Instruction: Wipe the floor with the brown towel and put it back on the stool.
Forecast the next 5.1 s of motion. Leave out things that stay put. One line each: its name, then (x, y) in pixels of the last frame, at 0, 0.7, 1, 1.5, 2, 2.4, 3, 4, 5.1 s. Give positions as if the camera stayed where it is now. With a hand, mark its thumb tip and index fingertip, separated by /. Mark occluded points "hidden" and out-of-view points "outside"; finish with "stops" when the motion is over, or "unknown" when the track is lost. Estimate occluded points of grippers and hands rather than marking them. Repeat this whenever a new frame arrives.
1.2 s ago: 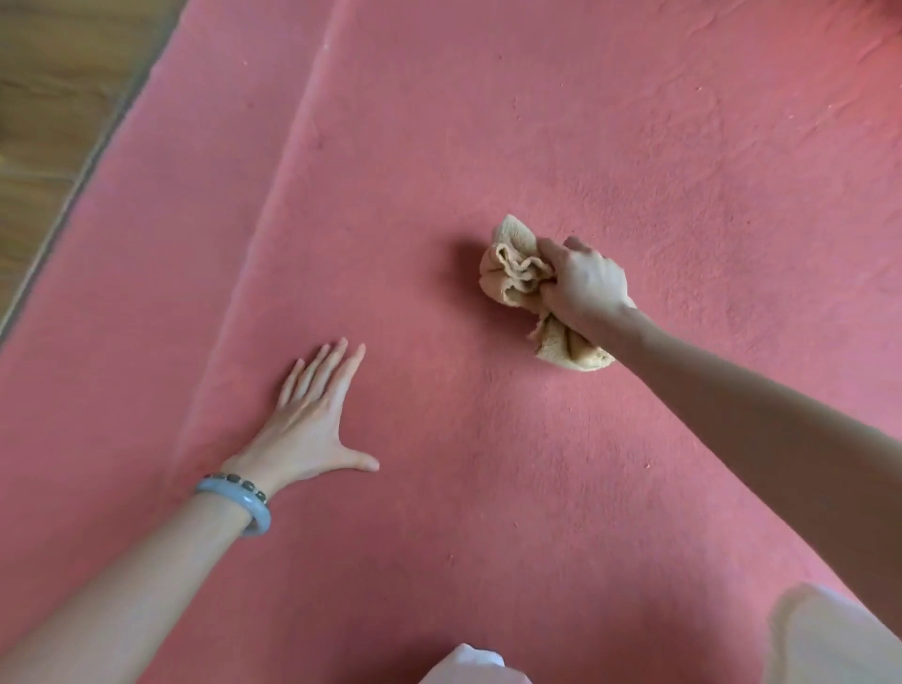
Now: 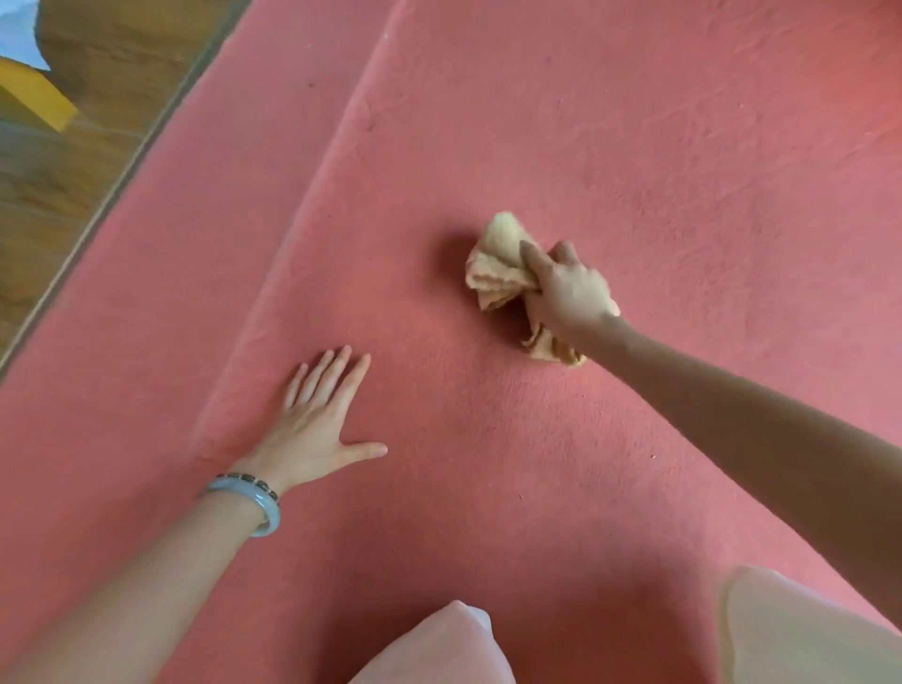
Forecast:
brown towel: (524, 289) (788, 386) (797, 340) (551, 263) outside hidden hidden hidden hidden
left hand: (390, 443)/(362, 347) (509, 398)/(506, 309) (509, 388)/(492, 305) (512, 386)/(492, 305) (563, 405)/(524, 323) unknown
right hand: (534, 283)/(526, 253) (793, 383)/(797, 355) (824, 324)/(826, 312) (560, 257)/(564, 227) outside unknown

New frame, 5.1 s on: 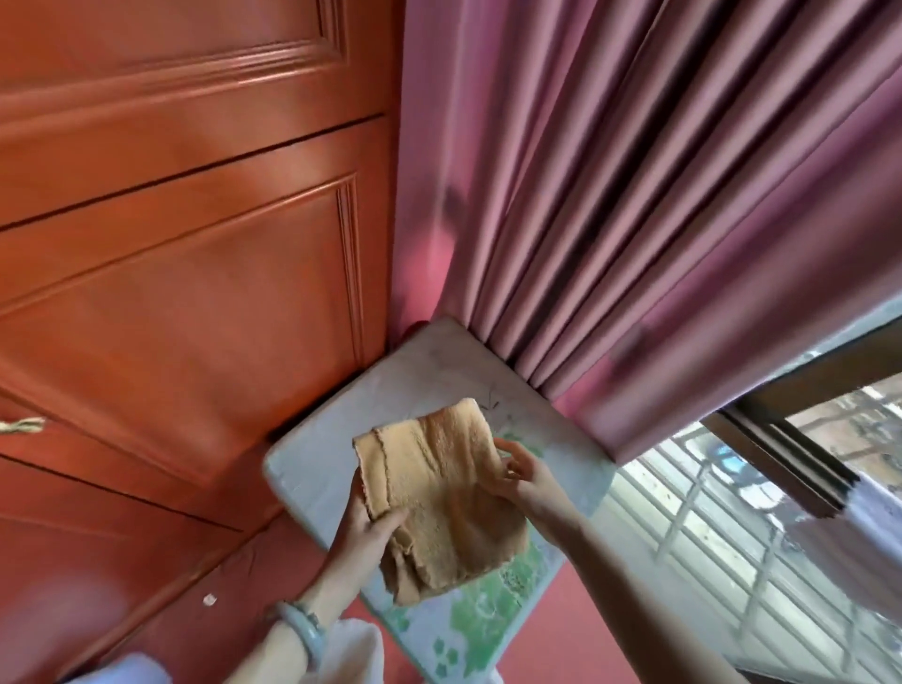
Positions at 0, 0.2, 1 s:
brown towel: (441, 498) (447, 482) (462, 476)
left hand: (418, 504)/(389, 466) (421, 495)/(399, 463) (466, 499)/(407, 465)
right hand: (481, 491)/(481, 449) (487, 473)/(478, 436) (479, 468)/(460, 421)

